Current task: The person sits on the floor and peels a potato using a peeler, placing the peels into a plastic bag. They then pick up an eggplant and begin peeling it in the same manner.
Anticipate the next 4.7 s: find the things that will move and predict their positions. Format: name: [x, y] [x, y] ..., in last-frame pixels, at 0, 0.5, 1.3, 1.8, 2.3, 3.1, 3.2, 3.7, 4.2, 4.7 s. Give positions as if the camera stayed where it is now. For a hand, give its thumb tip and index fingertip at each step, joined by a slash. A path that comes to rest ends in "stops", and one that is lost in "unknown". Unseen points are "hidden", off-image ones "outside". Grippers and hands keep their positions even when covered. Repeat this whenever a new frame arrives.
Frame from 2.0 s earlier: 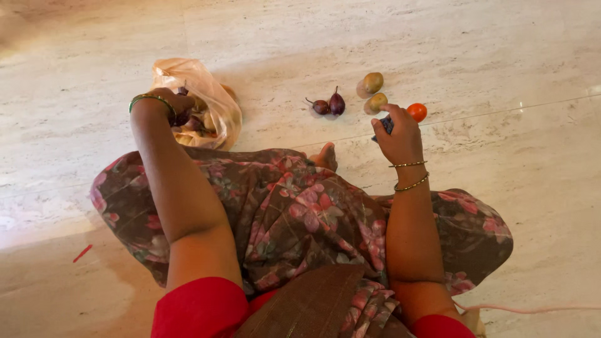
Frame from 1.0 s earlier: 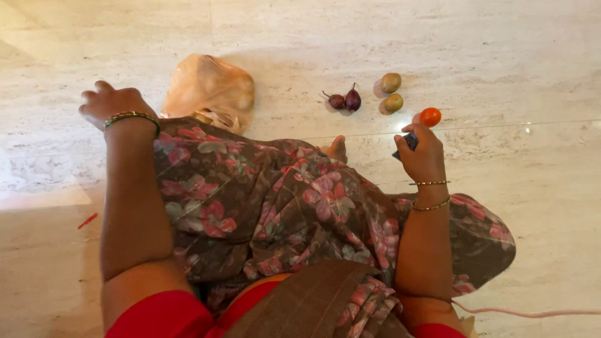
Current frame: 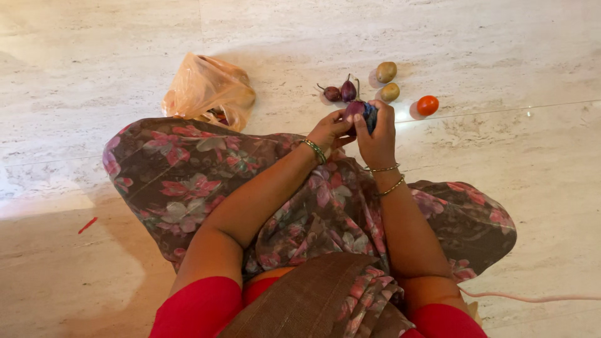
large purple eggplant with long stem: [355, 115] [354, 124] [345, 114] [348, 118] [339, 107] [337, 108] [341, 111] [340, 113] [349, 121] [335, 110]
small blue cloth: [370, 116] [375, 115] [364, 117] [365, 118] [345, 125] [345, 125] [352, 123] [351, 124] [365, 118] [343, 128]
left hand: [351, 116]/[355, 110] [347, 121]/[353, 118] [337, 112]/[344, 109] [344, 119]/[351, 111] [333, 108]/[338, 103] [335, 110]/[338, 103] [338, 113]/[342, 106] [337, 115]/[341, 111] [345, 122]/[349, 114] [333, 111]/[338, 110]
right hand: [361, 117]/[371, 105] [368, 112]/[377, 106] [360, 117]/[367, 105] [364, 119]/[367, 104] [349, 132]/[345, 116] [351, 131]/[346, 114] [356, 127]/[353, 111] [355, 128]/[354, 111] [364, 121]/[365, 106] [350, 132]/[343, 115]

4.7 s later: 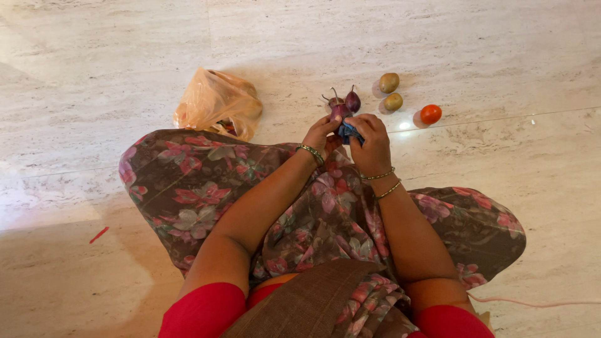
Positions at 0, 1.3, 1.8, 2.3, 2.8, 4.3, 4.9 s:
large purple eggplant with long stem: [340, 115] [353, 126] [343, 116] [353, 128] [344, 119] [345, 119] [353, 129]
small blue cloth: [348, 132] [370, 122] [352, 130] [368, 122] [356, 129] [358, 129] [370, 123]
left hand: [338, 117]/[342, 116] [352, 127]/[355, 118] [339, 115]/[344, 116] [349, 123]/[353, 123] [343, 119]/[345, 118] [341, 116]/[342, 116] [351, 127]/[351, 123]
right hand: [355, 136]/[348, 119] [370, 123]/[371, 110] [358, 134]/[352, 119] [368, 124]/[367, 111] [361, 132]/[356, 118] [361, 131]/[357, 116] [369, 125]/[370, 112]

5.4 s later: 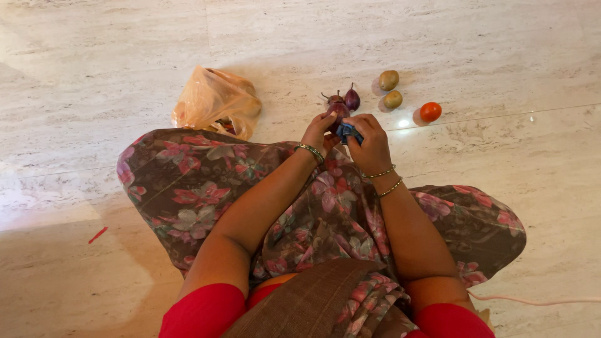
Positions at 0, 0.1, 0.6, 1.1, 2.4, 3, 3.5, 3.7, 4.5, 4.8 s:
large purple eggplant with long stem: [338, 115] [339, 114] [354, 129] [341, 115] [347, 123] [339, 116] [347, 125] [349, 128] [346, 122] [350, 128]
small blue cloth: [347, 132] [349, 131] [371, 120] [350, 130] [362, 126] [349, 133] [363, 125] [365, 123] [360, 126] [365, 122]
left hand: [333, 113]/[335, 113] [334, 113]/[337, 114] [348, 122]/[352, 123] [337, 115]/[340, 117] [346, 122]/[349, 121] [336, 116]/[338, 115] [347, 124]/[349, 117] [348, 125]/[350, 119] stops
right hand: [352, 135]/[346, 120] [353, 135]/[347, 119] [369, 122]/[374, 107] [354, 133]/[350, 119] [362, 127]/[362, 114] [351, 136]/[346, 121] [363, 127]/[362, 112] [364, 125]/[366, 110] [361, 128]/[361, 113] [365, 124]/[365, 111]

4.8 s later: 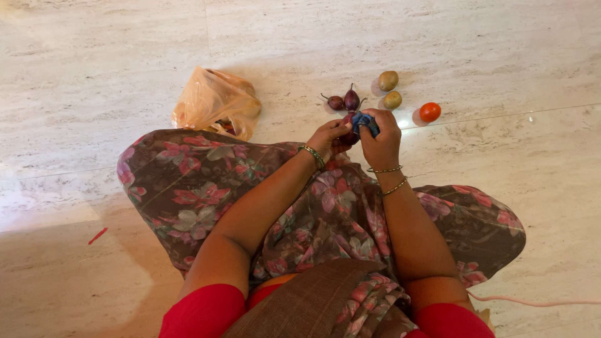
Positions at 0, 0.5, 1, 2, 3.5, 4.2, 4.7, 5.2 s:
large purple eggplant with long stem: [349, 129] [338, 116] [351, 130] [349, 128] [341, 116] [351, 130] [341, 116] [349, 130]
small blue cloth: [364, 123] [347, 133] [367, 123] [363, 126] [350, 132] [366, 124] [349, 132] [364, 125]
left hand: [347, 123]/[350, 123] [336, 115]/[339, 115] [349, 125]/[353, 123] [346, 124]/[351, 122] [337, 116]/[341, 116] [349, 125]/[354, 121] [337, 116]/[342, 116] [349, 125]/[353, 122]
right hand: [364, 125]/[364, 112] [350, 137]/[347, 122] [366, 124]/[367, 111] [363, 125]/[363, 113] [353, 135]/[349, 120] [366, 124]/[366, 112] [353, 135]/[348, 120] [365, 125]/[365, 113]

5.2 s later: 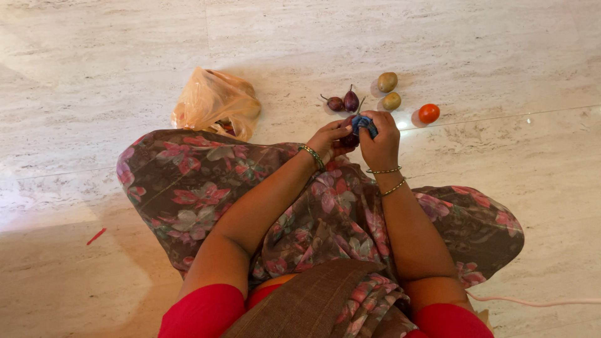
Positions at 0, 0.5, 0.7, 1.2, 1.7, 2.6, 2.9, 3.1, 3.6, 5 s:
large purple eggplant with long stem: [348, 131] [340, 119] [340, 117] [348, 128] [339, 116] [338, 115] [345, 122] [348, 127] [340, 116] [344, 120]
small blue cloth: [363, 126] [351, 132] [350, 133] [361, 126] [349, 132] [347, 133] [356, 129] [362, 126] [349, 132] [355, 129]
left hand: [348, 126]/[352, 123] [337, 118]/[342, 118] [337, 116]/[342, 119] [345, 123]/[351, 122] [337, 117]/[339, 116] [334, 116]/[338, 115] [343, 120]/[347, 119] [346, 125]/[350, 122] [337, 118]/[339, 116] [343, 120]/[346, 119]
right hand: [364, 126]/[364, 114] [353, 135]/[348, 121] [352, 136]/[348, 122] [362, 126]/[361, 114] [352, 135]/[348, 121] [351, 136]/[346, 122] [359, 130]/[357, 117] [363, 126]/[362, 114] [352, 135]/[348, 120] [357, 131]/[355, 117]

